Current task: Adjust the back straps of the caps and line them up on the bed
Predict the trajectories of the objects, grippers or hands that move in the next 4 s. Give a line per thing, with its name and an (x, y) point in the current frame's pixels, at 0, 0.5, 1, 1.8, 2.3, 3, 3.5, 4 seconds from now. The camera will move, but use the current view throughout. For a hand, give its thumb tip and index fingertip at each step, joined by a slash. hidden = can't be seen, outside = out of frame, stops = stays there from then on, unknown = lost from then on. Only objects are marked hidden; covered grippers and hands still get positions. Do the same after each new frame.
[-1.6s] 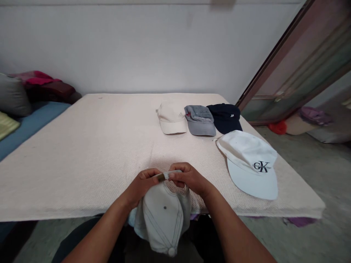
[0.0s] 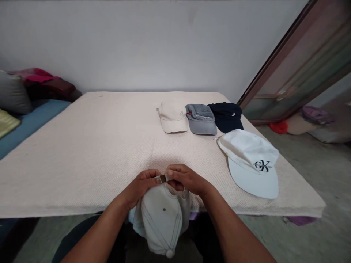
white cap with small dark polo logo: (162, 216) (162, 217) (162, 218) (163, 219) (162, 214) (190, 171) (191, 164) (191, 163)
left hand: (163, 179)/(163, 180) (163, 180)/(161, 181) (164, 181)/(164, 181) (166, 185)/(162, 185) (161, 174)/(158, 177) (169, 155)/(173, 156) (177, 158)/(179, 157) (156, 180)/(156, 178)
right hand: (168, 172)/(172, 183) (171, 179)/(171, 178) (169, 177)/(164, 175) (167, 180)/(170, 183) (168, 175)/(171, 180) (206, 141)/(205, 141) (206, 148)/(203, 145) (214, 161)/(213, 156)

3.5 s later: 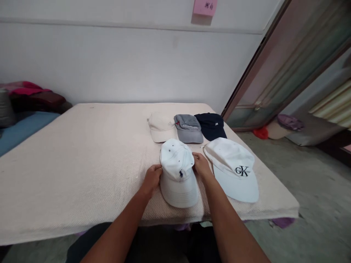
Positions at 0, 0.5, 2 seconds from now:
left hand: (164, 168)/(166, 167) (143, 192)/(143, 190) unknown
right hand: (192, 157)/(189, 154) (198, 169)/(197, 165) unknown

